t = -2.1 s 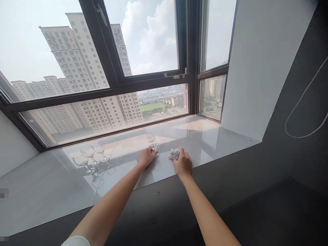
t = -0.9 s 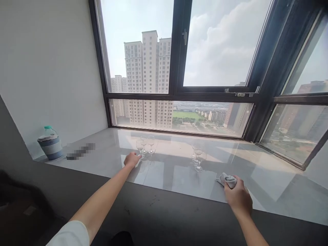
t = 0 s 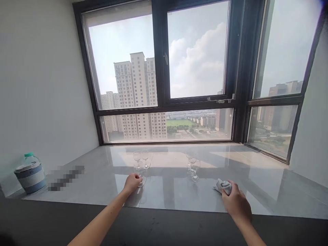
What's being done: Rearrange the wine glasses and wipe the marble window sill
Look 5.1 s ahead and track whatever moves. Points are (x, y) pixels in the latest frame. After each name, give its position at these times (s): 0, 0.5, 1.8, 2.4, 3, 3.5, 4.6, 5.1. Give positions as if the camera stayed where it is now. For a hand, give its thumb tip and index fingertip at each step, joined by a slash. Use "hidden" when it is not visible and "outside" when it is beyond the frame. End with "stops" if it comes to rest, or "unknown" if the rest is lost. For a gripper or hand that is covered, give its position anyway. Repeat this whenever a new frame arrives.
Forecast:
grey cloth: (223, 187) (222, 186) (216, 184) stops
clear wine glass: (138, 171) (153, 180) (154, 176) stops
left hand: (141, 178)/(138, 180) (155, 187)/(153, 189) (157, 186)/(156, 186) (157, 186)/(156, 187) (157, 186)/(156, 187) (155, 186)/(156, 187) (154, 186)/(155, 182) unknown
right hand: (224, 186)/(227, 181) (223, 186)/(226, 180) (216, 183)/(223, 179) stops

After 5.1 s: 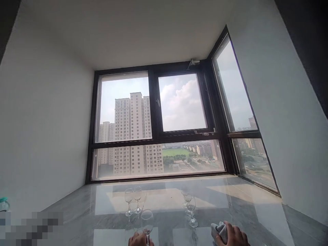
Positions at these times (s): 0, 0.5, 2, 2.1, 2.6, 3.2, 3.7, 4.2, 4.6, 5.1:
grey cloth: (219, 233) (220, 233) (156, 204) (149, 208) (145, 216) (144, 215) (142, 222) hidden hidden hidden

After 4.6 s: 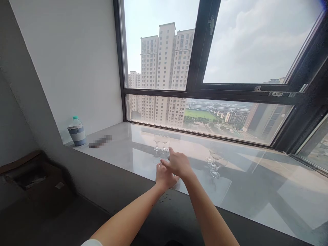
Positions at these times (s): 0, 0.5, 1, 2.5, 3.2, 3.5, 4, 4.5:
grey cloth: hidden hidden (168, 161) (179, 159) (183, 176) (218, 189) (227, 189) (226, 190)
clear wine glass: hidden hidden hidden (167, 166) (168, 168) (169, 168) (171, 169) (188, 159)
right hand: (162, 159)/(169, 148) (165, 159)/(169, 149) (165, 158)/(167, 147) (186, 156)/(189, 147) (188, 168)/(190, 161) (218, 181)/(223, 173) (230, 185)/(242, 173) (230, 185)/(242, 175)

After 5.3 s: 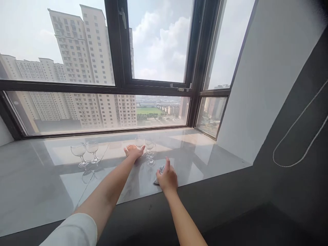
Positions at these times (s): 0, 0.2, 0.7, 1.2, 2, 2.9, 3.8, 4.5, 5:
clear wine glass: (93, 150) (93, 150) (93, 150) (97, 158) (107, 176) (113, 173) (110, 176) (108, 174) (108, 174)
left hand: (143, 147)/(133, 146) (142, 151)/(132, 148) (98, 164)/(96, 162) unknown

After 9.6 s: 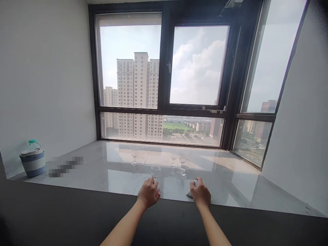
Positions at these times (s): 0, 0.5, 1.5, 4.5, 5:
grey cloth: (193, 189) (192, 189) (192, 188) (150, 164) (149, 163)
right hand: (194, 181)/(196, 180) (194, 181)/(196, 180) (194, 181)/(195, 180) (144, 168)/(151, 155) (143, 166)/(150, 157)

